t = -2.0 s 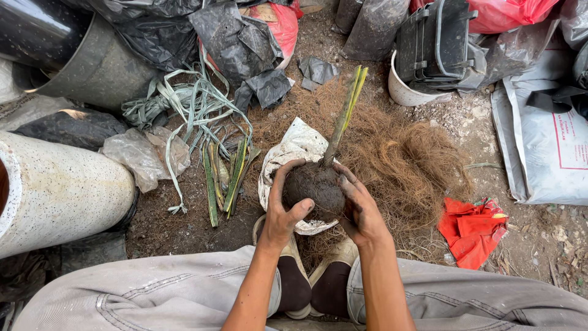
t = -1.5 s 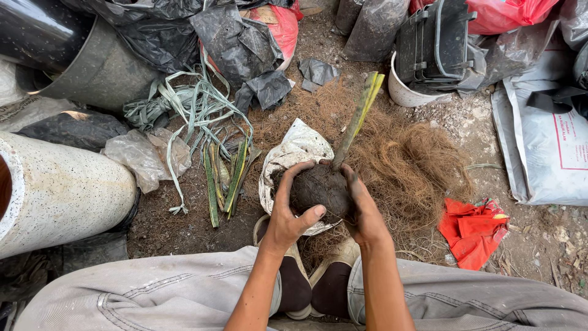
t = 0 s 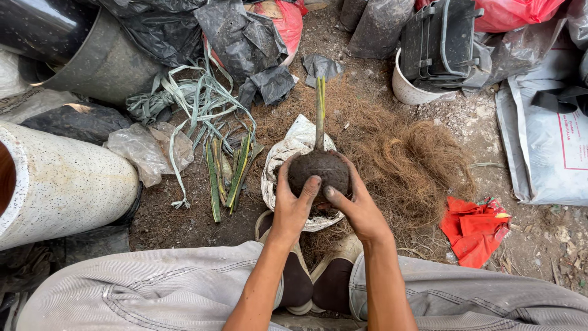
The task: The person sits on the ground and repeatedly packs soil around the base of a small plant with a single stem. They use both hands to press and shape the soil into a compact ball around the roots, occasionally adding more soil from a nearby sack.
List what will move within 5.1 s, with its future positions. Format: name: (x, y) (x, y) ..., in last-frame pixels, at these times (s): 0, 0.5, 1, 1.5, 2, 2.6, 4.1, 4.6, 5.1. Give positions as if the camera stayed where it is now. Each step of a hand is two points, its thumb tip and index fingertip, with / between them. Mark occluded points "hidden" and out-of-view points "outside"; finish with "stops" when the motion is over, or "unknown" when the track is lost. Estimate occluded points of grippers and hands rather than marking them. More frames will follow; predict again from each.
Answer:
soil ball with a green plant stem: (318, 177) (316, 180) (318, 181) (317, 176) (312, 180) (309, 175) (321, 176) (347, 190) (329, 196)
left hand: (316, 177)/(299, 155) (321, 181)/(298, 156) (292, 170)/(291, 158) (290, 170)/(287, 159) (278, 172)/(282, 166) (275, 170)/(285, 161) (308, 177)/(299, 157) (347, 198)/(332, 163) (318, 185)/(326, 173)
right hand: (327, 191)/(335, 158) (318, 205)/(335, 159) (332, 193)/(338, 159) (343, 191)/(338, 158) (344, 182)/(341, 162) (334, 188)/(337, 156) (322, 189)/(344, 156) (387, 169)/(348, 161) (349, 178)/(335, 167)

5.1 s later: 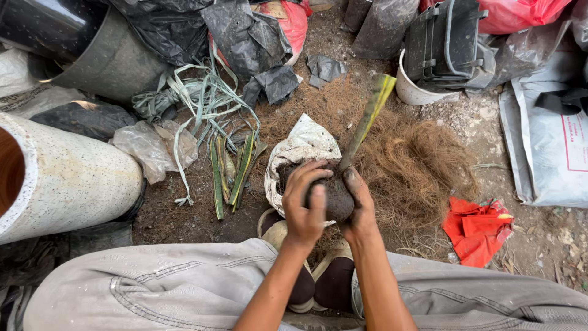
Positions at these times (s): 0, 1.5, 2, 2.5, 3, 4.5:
soil ball with a green plant stem: (331, 193) (344, 192) (347, 190) (352, 190) (344, 192) (333, 194)
left hand: (321, 182)/(328, 169) (337, 184)/(338, 165) (330, 187)/(335, 158) (343, 192)/(338, 154) (327, 175)/(332, 157) (306, 176)/(318, 158)
right hand: (350, 175)/(336, 164) (371, 173)/(346, 166) (376, 173)/(351, 165) (378, 173)/(352, 164) (370, 170)/(348, 166) (374, 169)/(339, 165)

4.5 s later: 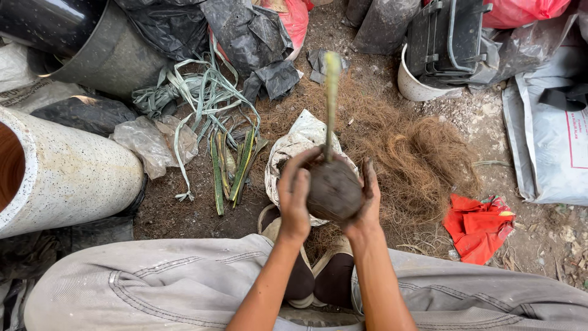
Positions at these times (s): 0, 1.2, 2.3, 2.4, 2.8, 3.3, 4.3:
soil ball with a green plant stem: (333, 191) (346, 198) (315, 188) (310, 187) (320, 194) (334, 187) (320, 180)
left hand: (306, 173)/(317, 154) (326, 184)/(326, 160) (286, 169)/(313, 161) (279, 171)/(306, 162) (290, 172)/(314, 163) (325, 183)/(316, 161) (323, 177)/(304, 151)
right hand: (374, 166)/(339, 162) (375, 169)/(342, 165) (319, 188)/(319, 159) (344, 186)/(330, 153) (385, 165)/(360, 139) (373, 169)/(340, 162) (337, 187)/(345, 165)

